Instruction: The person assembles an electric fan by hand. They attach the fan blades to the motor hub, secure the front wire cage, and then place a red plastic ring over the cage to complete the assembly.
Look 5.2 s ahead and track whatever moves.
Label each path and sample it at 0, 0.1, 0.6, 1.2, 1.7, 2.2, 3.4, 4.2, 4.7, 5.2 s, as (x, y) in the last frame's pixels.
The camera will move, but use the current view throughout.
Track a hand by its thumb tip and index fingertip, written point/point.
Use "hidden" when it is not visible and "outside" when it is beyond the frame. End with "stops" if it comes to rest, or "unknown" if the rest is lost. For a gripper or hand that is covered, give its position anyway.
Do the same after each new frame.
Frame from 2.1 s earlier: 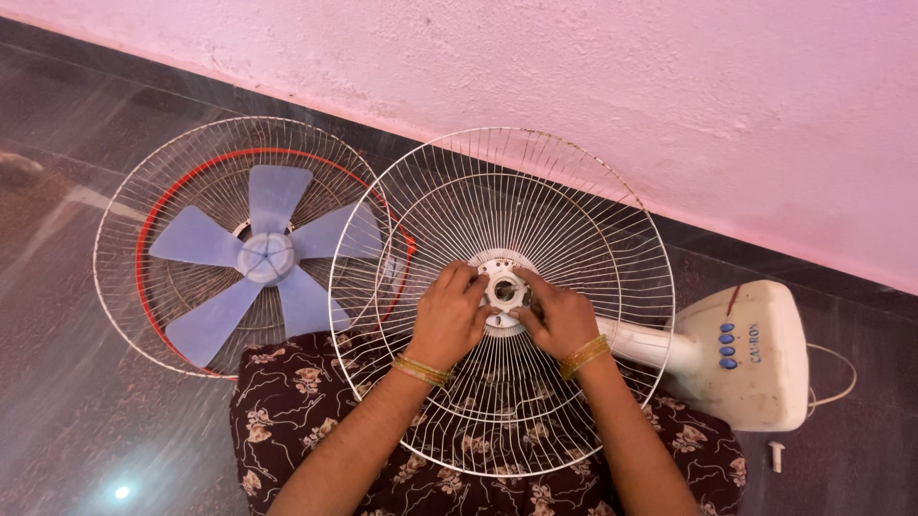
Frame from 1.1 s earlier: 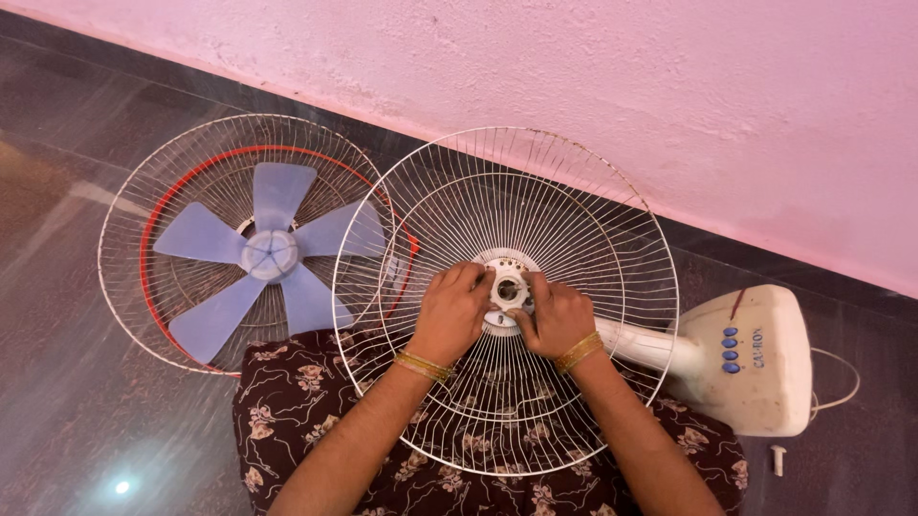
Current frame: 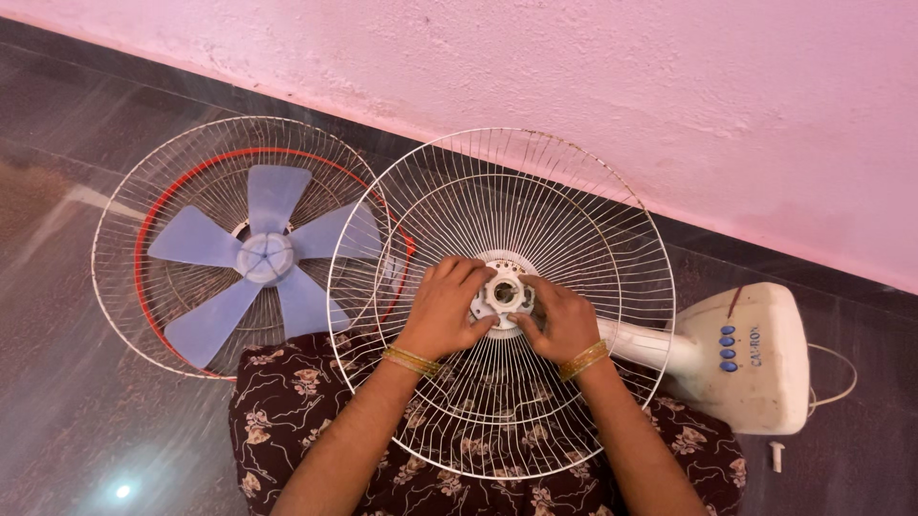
left hand: (492, 323)/(491, 273) (495, 324)/(489, 269) (502, 320)/(492, 276) (501, 320)/(492, 276) (492, 315)/(495, 274) (492, 315)/(496, 275) (488, 310)/(498, 274) (483, 300)/(496, 272) (484, 300)/(496, 269) (489, 315)/(498, 271)

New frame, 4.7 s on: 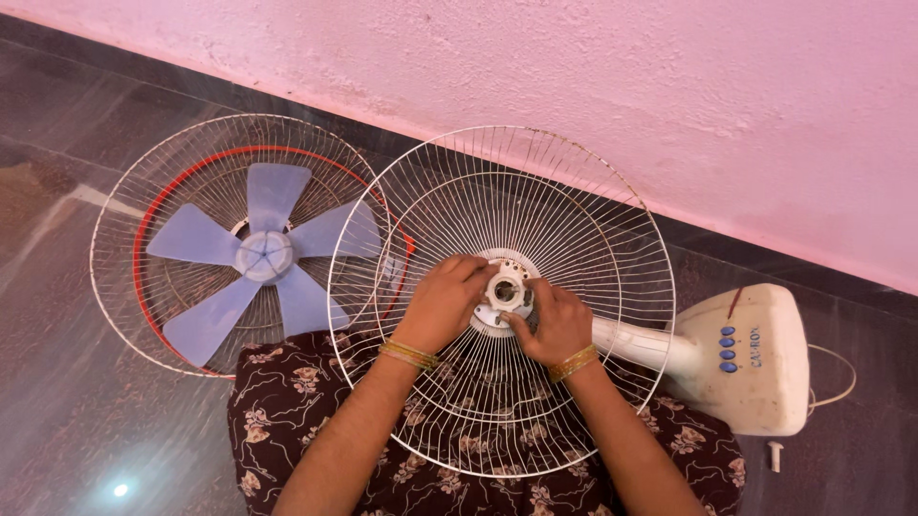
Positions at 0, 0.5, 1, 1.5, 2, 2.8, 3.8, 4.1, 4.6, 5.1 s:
blue five-blade fan propeller: (264, 255) (264, 255) (264, 255) (264, 255) (264, 255) (264, 255) (257, 248) (258, 248) (250, 237) (199, 183)
left hand: (484, 299)/(495, 268) (489, 315)/(498, 270) (492, 317)/(496, 271) (488, 316)/(497, 273) (493, 318)/(497, 269) (455, 255)/(445, 212) (300, 252)/(266, 216) (298, 262)/(268, 221) (283, 247)/(257, 208) (246, 195)/(177, 149)
right hand: (503, 313)/(527, 283) (505, 313)/(525, 282) (508, 315)/(526, 286) (505, 313)/(527, 286) (506, 315)/(524, 282) (488, 305)/(506, 262) (479, 302)/(486, 269) (480, 301)/(485, 270) (478, 303)/(482, 274) (481, 303)/(510, 248)

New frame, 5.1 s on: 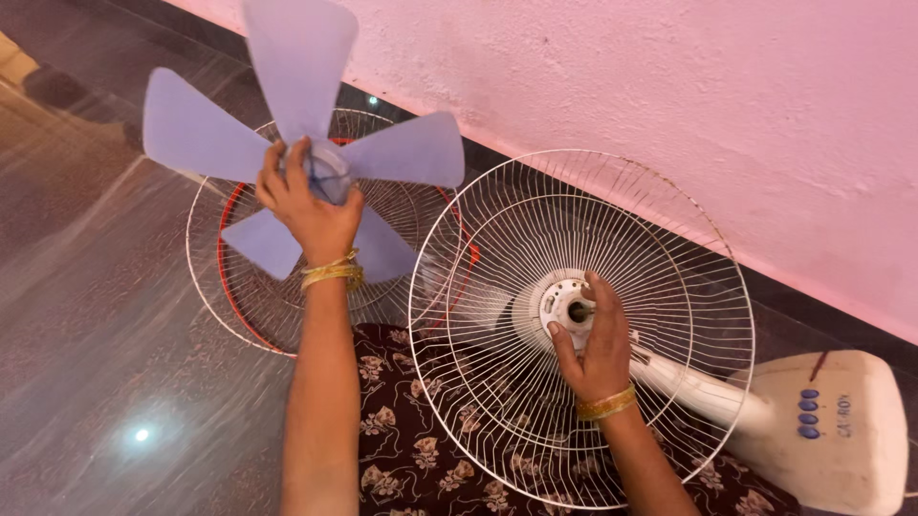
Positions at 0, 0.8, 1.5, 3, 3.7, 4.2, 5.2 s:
blue five-blade fan propeller: (318, 172) (341, 95) (555, 270) (593, 340) (581, 355) (581, 352) (616, 339)
left hand: (352, 188)/(307, 141) (423, 144)/(289, 86) (557, 238)/(578, 200) (548, 337)/(571, 301) (531, 348)/(549, 306) (537, 345)/(552, 310) (523, 332)/(552, 307)
right hand: (555, 321)/(594, 273) (573, 318)/(599, 276) (611, 312)/(593, 299) (644, 356)/(615, 331) (642, 367)/(607, 350) (634, 369)/(610, 343) (668, 359)/(649, 343)

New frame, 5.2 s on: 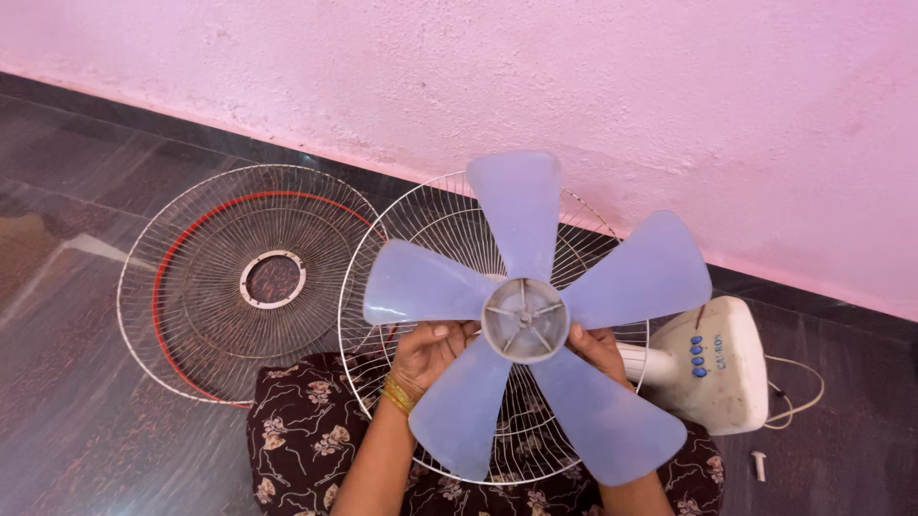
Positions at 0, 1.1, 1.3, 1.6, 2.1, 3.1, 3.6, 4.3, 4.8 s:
blue five-blade fan propeller: (525, 318) (615, 263) (590, 275) (512, 287) (503, 296) (617, 244) (615, 245) (513, 297) (533, 281)
left hand: (447, 328)/(471, 302) (436, 316)/(463, 277) (422, 308)/(465, 269) (411, 304)/(481, 278) (439, 327)/(481, 279) (472, 307)/(472, 269) (454, 298)/(457, 268) (422, 303)/(460, 269) (482, 313)/(488, 287)
right hand: (573, 327)/(559, 318) (648, 301)/(656, 274) (599, 309)/(616, 282) (536, 315)/(525, 287) (517, 341)/(496, 310) (642, 285)/(612, 248) (629, 287)/(630, 217) (536, 340)/(495, 274) (512, 314)/(533, 240)

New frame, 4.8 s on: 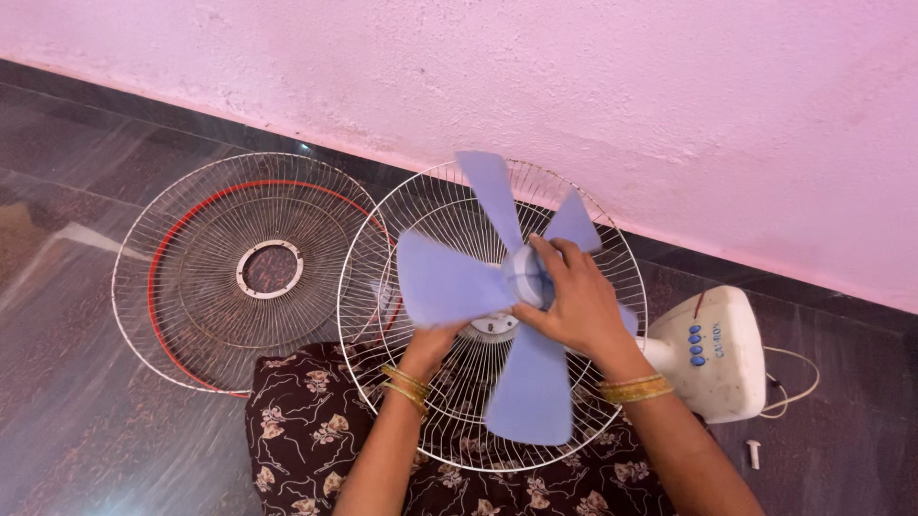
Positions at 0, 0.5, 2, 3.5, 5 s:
blue five-blade fan propeller: (534, 277) (503, 284) (502, 283) (503, 291) (498, 291)
left hand: (482, 308)/(488, 281) (477, 312)/(477, 288) (482, 330)/(477, 317) (478, 325)/(487, 293) (480, 343)/(492, 319)
right hand: (513, 310)/(535, 235) (469, 293)/(517, 255) (488, 306)/(508, 248) (500, 329)/(504, 256) (501, 327)/(496, 258)

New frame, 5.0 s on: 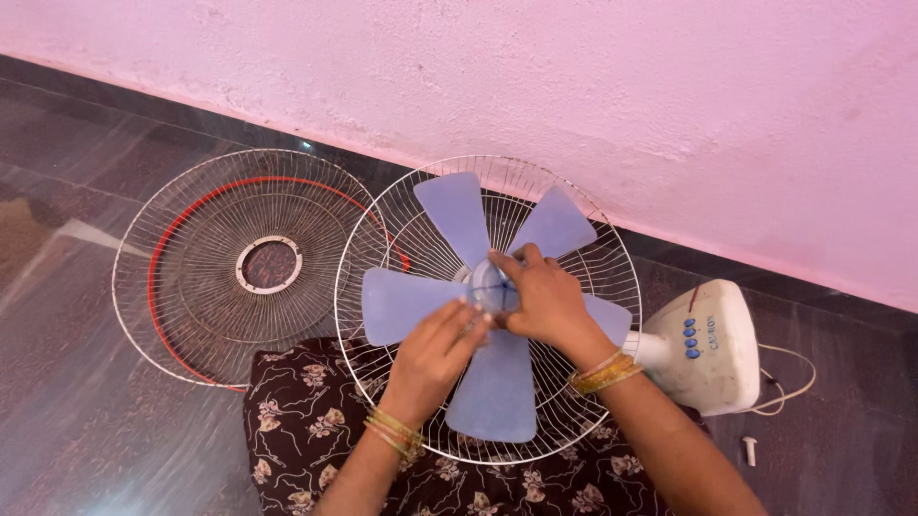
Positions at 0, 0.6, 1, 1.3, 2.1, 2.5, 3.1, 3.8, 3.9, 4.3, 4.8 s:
left hand: (476, 338)/(488, 314) (485, 304)/(490, 264) (488, 306)/(486, 265) (487, 304)/(488, 261) (488, 302)/(490, 256) (504, 313)/(481, 253) (514, 330)/(482, 251) (500, 336)/(496, 250) (501, 336)/(494, 250) (505, 332)/(495, 252) (481, 332)/(502, 254)
right hand: (498, 323)/(493, 254) (490, 315)/(499, 248) (494, 319)/(494, 257) (494, 315)/(497, 255) (493, 327)/(509, 258) (520, 324)/(515, 252) (519, 324)/(515, 258) (510, 333)/(524, 269) (511, 333)/(524, 268) (508, 335)/(527, 262) (493, 341)/(535, 279)

